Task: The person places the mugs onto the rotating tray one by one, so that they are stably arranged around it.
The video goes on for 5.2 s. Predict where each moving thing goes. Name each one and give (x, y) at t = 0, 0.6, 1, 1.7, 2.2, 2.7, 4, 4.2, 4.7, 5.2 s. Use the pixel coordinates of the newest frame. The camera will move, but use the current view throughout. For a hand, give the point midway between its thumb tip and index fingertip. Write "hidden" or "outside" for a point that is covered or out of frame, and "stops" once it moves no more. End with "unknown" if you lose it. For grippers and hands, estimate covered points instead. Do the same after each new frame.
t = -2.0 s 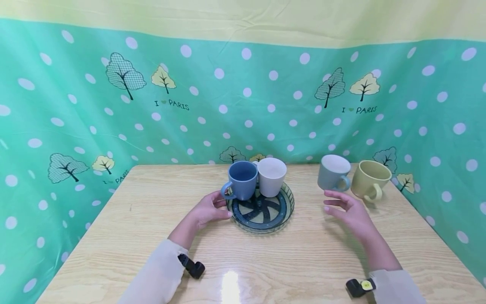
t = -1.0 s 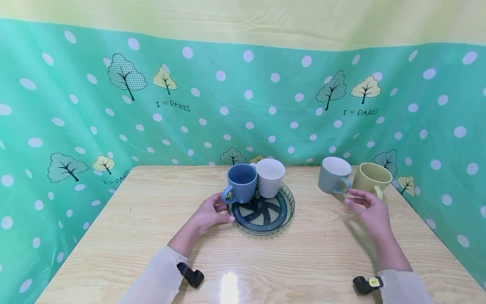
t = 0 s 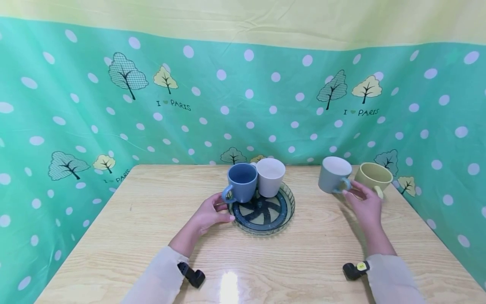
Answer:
light blue mug with white interior: (335, 174) (335, 174) (335, 175) (336, 175) (333, 176) (331, 176) (314, 183) (310, 185) (302, 189) (297, 192)
right hand: (349, 186) (347, 185) (348, 184) (350, 184) (349, 184) (349, 186) (336, 192) (333, 194) (326, 197) (321, 199)

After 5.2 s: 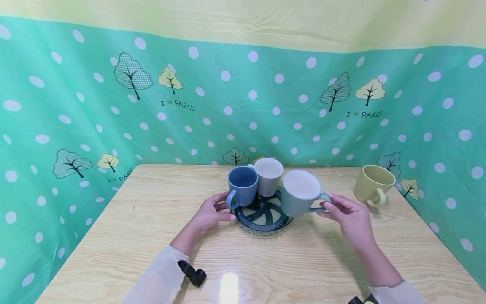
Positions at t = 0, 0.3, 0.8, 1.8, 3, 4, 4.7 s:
light blue mug with white interior: (300, 193) (296, 195) (285, 197) (266, 207) (257, 208) (253, 207) (252, 206)
right hand: (323, 201) (319, 202) (308, 203) (287, 210) (276, 217) (281, 214) (291, 210)

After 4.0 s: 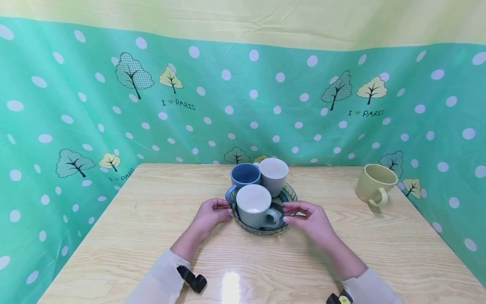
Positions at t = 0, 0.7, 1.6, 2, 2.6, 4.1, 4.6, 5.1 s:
light blue mug with white interior: (254, 206) (253, 206) (249, 204) (247, 202) (245, 199) stops
dark blue mug: (245, 180) (246, 180) (249, 177) (251, 176) (254, 175) stops
white mug: (273, 177) (274, 177) (278, 180) (279, 181) (282, 183) stops
left hand: (228, 210) (229, 211) (228, 204) (227, 202) (228, 199) (229, 208) stops
right hand: (282, 213) (292, 210) (311, 204) (317, 203) (333, 200) (384, 202) (395, 202) (394, 200)

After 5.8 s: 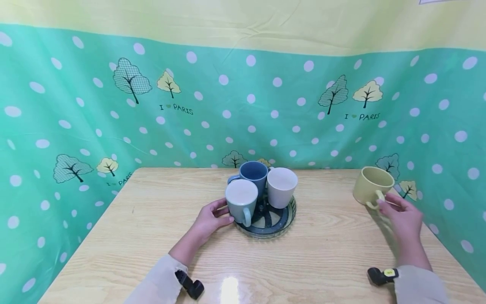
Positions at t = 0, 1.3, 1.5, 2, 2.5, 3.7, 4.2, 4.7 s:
yellow mug: (373, 187) (371, 185) (371, 186) (370, 187) (368, 185) (354, 182) (343, 183) (332, 187)
right hand: (381, 198) (381, 197) (383, 197) (385, 197) (386, 196) (376, 198) (368, 199) (359, 202)

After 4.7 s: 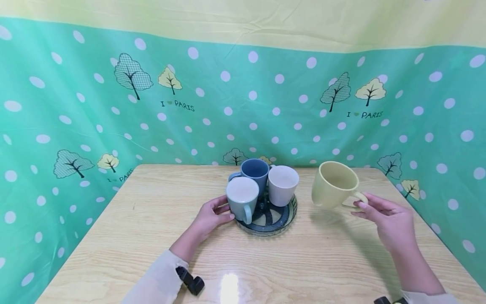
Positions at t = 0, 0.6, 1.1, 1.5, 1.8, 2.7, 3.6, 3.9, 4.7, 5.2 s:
yellow mug: (334, 185) (316, 190) (301, 196) (288, 201) (283, 203) (273, 208) (272, 209) (271, 209) stops
right hand: (360, 200) (342, 202) (326, 205) (314, 207) (308, 208) (297, 208) (294, 205) (293, 206) (293, 212) (304, 210)

